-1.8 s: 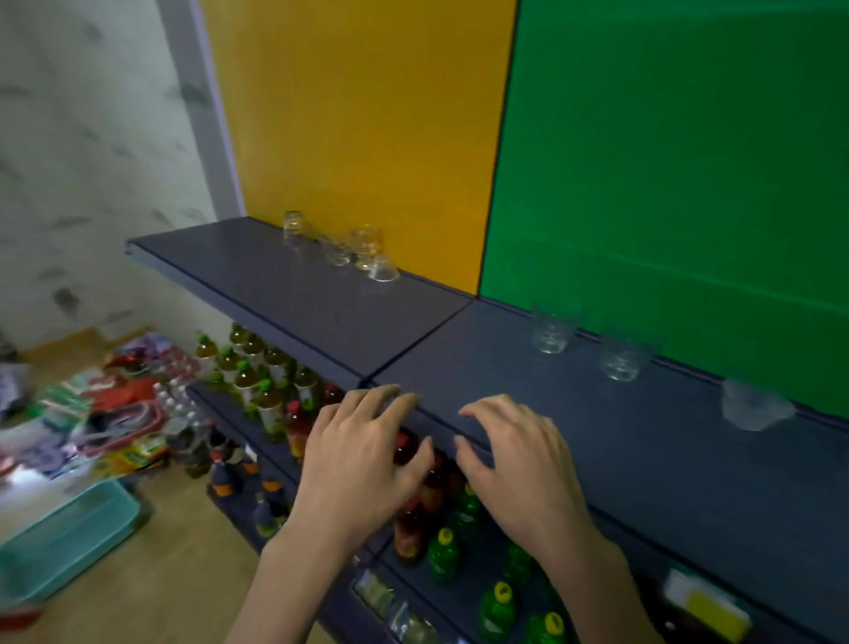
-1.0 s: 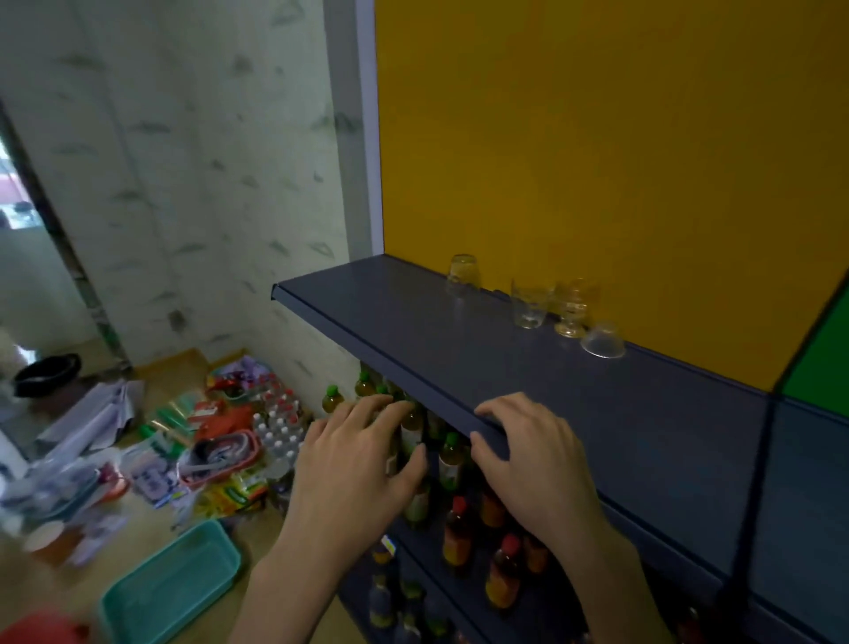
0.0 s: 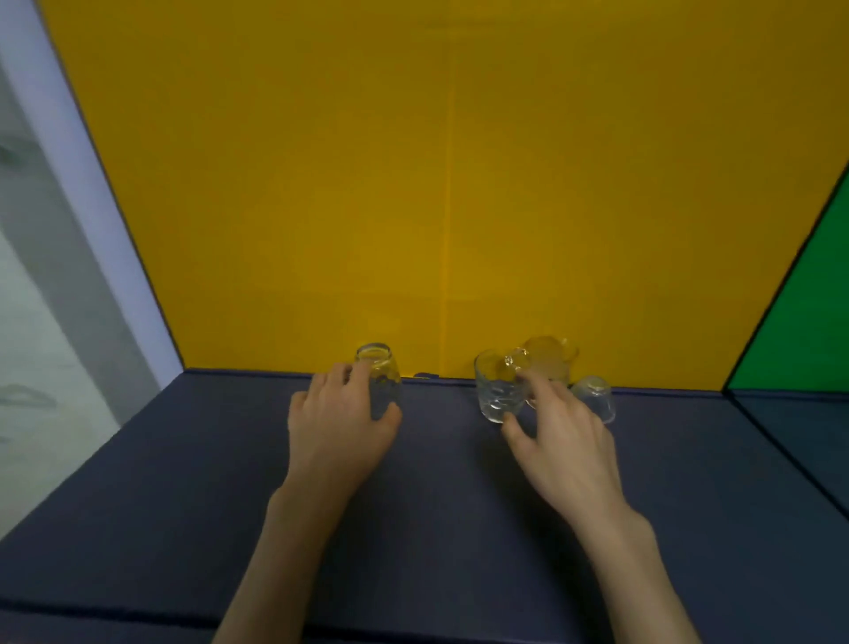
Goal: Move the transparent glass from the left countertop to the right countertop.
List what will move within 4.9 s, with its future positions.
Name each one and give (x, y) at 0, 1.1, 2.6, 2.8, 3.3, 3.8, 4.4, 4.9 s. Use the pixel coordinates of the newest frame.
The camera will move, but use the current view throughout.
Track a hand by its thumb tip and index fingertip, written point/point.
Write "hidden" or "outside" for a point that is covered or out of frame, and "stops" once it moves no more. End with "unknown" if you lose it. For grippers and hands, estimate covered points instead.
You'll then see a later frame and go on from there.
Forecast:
clear glass tumbler: (379, 376) (357, 359) outside outside outside outside outside outside
clear glass tumbler: (499, 385) (503, 422) outside outside outside outside outside outside
left hand: (395, 401)/(368, 363) (375, 363)/(337, 326) unknown
right hand: (508, 417)/(517, 375) (457, 424)/(521, 391) unknown

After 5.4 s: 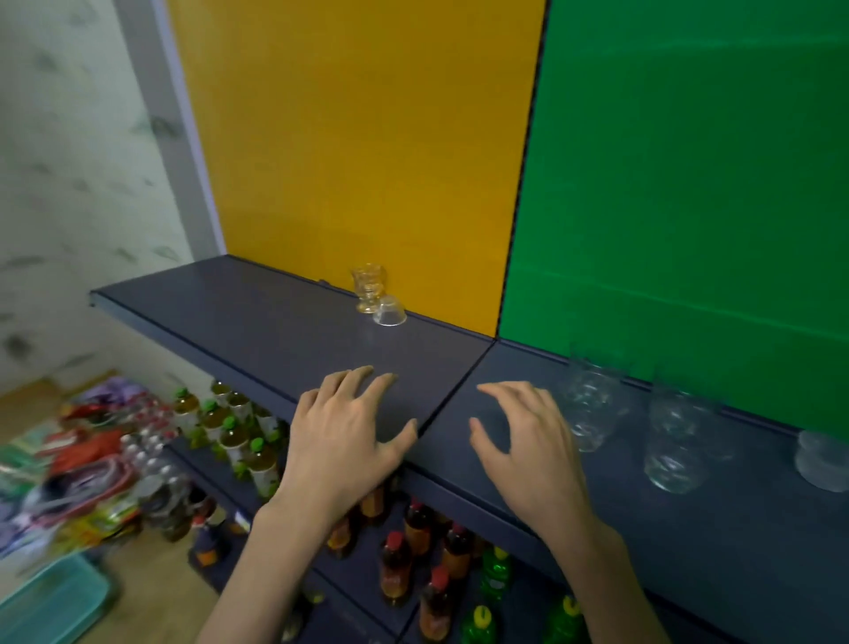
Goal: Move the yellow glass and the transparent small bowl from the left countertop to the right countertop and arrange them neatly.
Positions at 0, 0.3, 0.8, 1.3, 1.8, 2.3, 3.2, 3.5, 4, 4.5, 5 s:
yellow footed glass with handle: (369, 288) (369, 288) (369, 288) (369, 288) (369, 287) (343, 270) (293, 265) (305, 277) (373, 379) outside outside
small clear ribbed bowl: (390, 312) (390, 312) (390, 312) (390, 312) (390, 312) (388, 312) (343, 300) (342, 304) (411, 445) outside outside
left hand: (416, 419)/(393, 375) (279, 398)/(269, 352) (227, 332)/(230, 293) (302, 279)/(304, 249) (364, 286)/(361, 265) (339, 271)/(333, 258) (279, 263)/(285, 251) (288, 275)/(296, 261) (338, 387)/(370, 344) outside outside
right hand: (473, 414)/(478, 379) (352, 396)/(370, 364) (292, 351)/(318, 327) (341, 309)/(366, 291) (368, 307)/(394, 295) (367, 312)/(403, 309) (324, 304)/(348, 300) (317, 306)/(350, 300) (369, 433)/(428, 438) outside outside

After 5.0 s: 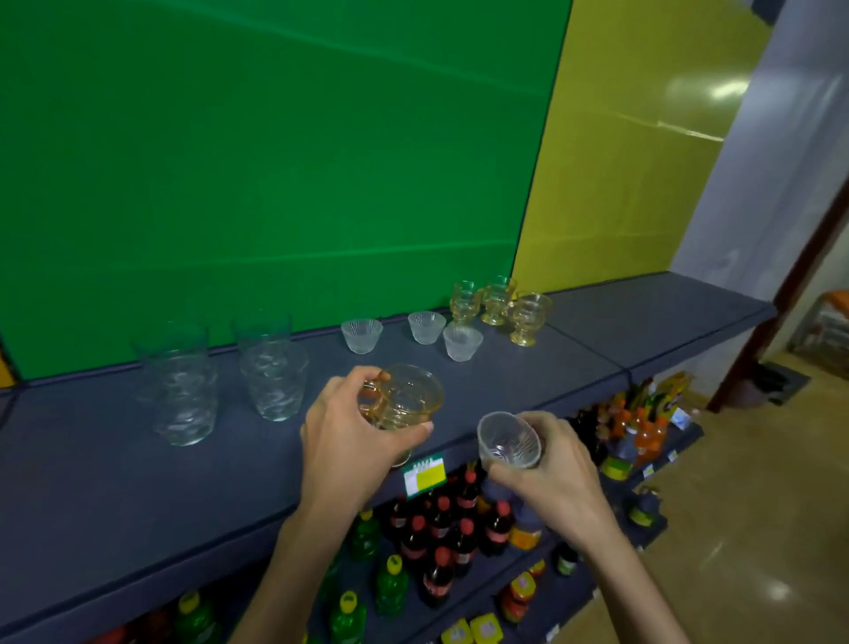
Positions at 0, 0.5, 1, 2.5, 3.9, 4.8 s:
yellow footed glass with handle: (405, 409) (380, 339) (422, 293) (515, 326) (501, 331) (499, 332)
yellow footed glass with handle: (528, 319) (528, 319) (528, 319) (527, 320) (541, 331) (533, 328)
small clear ribbed bowl: (508, 442) (419, 360) (402, 351) stops
left hand: (437, 423)/(392, 376) (409, 348)/(366, 321) (452, 292)/(402, 277) (538, 321)/(496, 307) (529, 331)/(467, 307) (474, 333)/(433, 322)
right hand: (487, 467)/(509, 426) (408, 378)/(417, 351) (428, 338)/(425, 304) (536, 320)/(535, 298) (548, 334)/(549, 315) (539, 331)/(540, 312)

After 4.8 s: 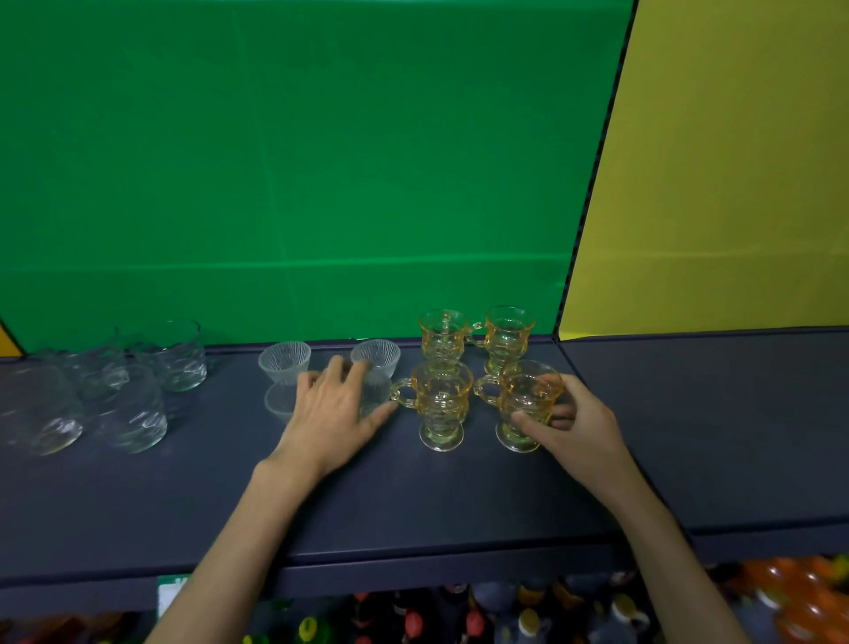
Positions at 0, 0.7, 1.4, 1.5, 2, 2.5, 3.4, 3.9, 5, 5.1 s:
yellow footed glass with handle: (442, 402) (442, 402) (455, 421) stops
yellow footed glass with handle: (525, 405) (524, 410) (537, 423) stops
yellow footed glass with handle: (443, 336) (443, 336) (443, 336) (443, 336) (443, 336) (443, 336) (457, 356) (452, 359) (436, 367) (436, 367)
yellow footed glass with handle: (508, 337) (508, 337) (508, 337) (508, 337) (508, 337) (508, 337) (522, 353) (520, 357) stops
left hand: (395, 399)/(367, 366) (421, 410)/(397, 348) (474, 425)/(446, 364) (476, 431)/(447, 370) (477, 391)/(443, 348) (448, 344)/(453, 300) (475, 355)/(446, 319) (471, 356)/(439, 325) (335, 356)/(315, 321) (321, 361)/(306, 325)
right hand: (513, 417)/(530, 385) (513, 422)/(529, 392) (530, 441)/(542, 402) (530, 443)/(541, 402) (581, 398)/(557, 376) (530, 340)/(532, 301) (518, 354)/(545, 353) (511, 357)/(520, 321) (391, 339)/(397, 305) (372, 347)/(382, 312)

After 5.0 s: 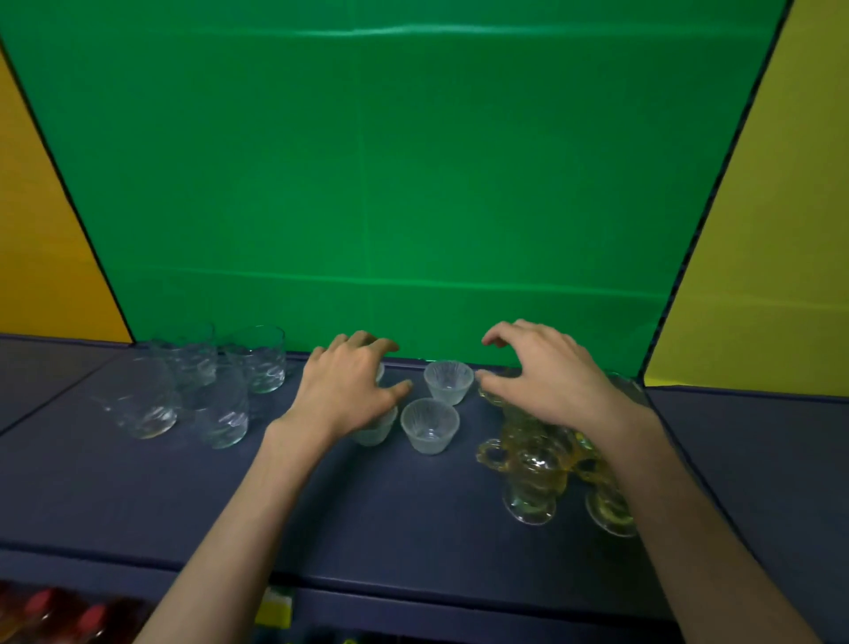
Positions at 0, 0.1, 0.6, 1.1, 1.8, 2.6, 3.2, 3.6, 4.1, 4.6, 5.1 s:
small clear ribbed bowl: (374, 426) (374, 426) (374, 426) (374, 426) (374, 426) (333, 450) (325, 456) (318, 459) stops
small clear ribbed bowl: (378, 372) (378, 372) (366, 371) (366, 349) (358, 402) (330, 437) (324, 441) (310, 443) stops
small clear ribbed bowl: (448, 381) (448, 381) (441, 377) (434, 364) (409, 412) (406, 446) (405, 448) (408, 450) stops
small clear ribbed bowl: (430, 425) (430, 425) (430, 425) (430, 425) (430, 425) (408, 461) (404, 462) (400, 471) stops
left hand: (413, 379)/(395, 341) (398, 382)/(384, 343) (373, 371)/(356, 353) (379, 360)/(352, 333) (373, 422)/(357, 381) (339, 466)/(330, 418) (335, 471)/(323, 415) (266, 421)/(263, 382) (160, 355)/(155, 320) (182, 346)/(180, 312) (183, 341)/(173, 302)
right hand: (475, 369)/(481, 334) (452, 375)/(462, 339) (421, 385)/(449, 356) (410, 373)/(453, 348) (385, 434)/(421, 394) (374, 478)/(417, 429) (376, 472)/(416, 415) (326, 424)/(357, 373) (217, 351)/(257, 324) (209, 345)/(263, 316) (207, 342)/(258, 304)

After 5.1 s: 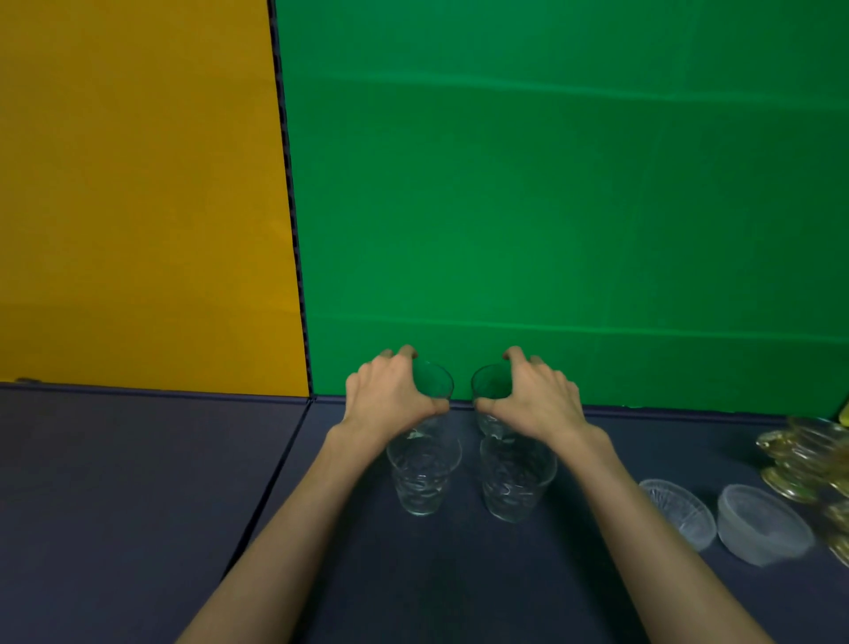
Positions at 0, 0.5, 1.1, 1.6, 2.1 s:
clear glass tumbler: (423, 474) (423, 474) (423, 474) (426, 504) (421, 524)
clear glass tumbler: (515, 479) (515, 479) (515, 479) (507, 509) (507, 529)
clear glass tumbler: (427, 394) (429, 397) (430, 458) (425, 474) (421, 492)
clear glass tumbler: (495, 397) (515, 405) (512, 458) (511, 475) (508, 491)
left hand: (452, 401)/(411, 356) (464, 388)/(414, 328) (472, 475)/(405, 398) (457, 515)/(403, 449) (453, 548)/(402, 478)
right hand: (475, 400)/(509, 357) (486, 400)/(529, 343) (480, 478)/(541, 393) (486, 528)/(525, 472) (482, 553)/(520, 495)

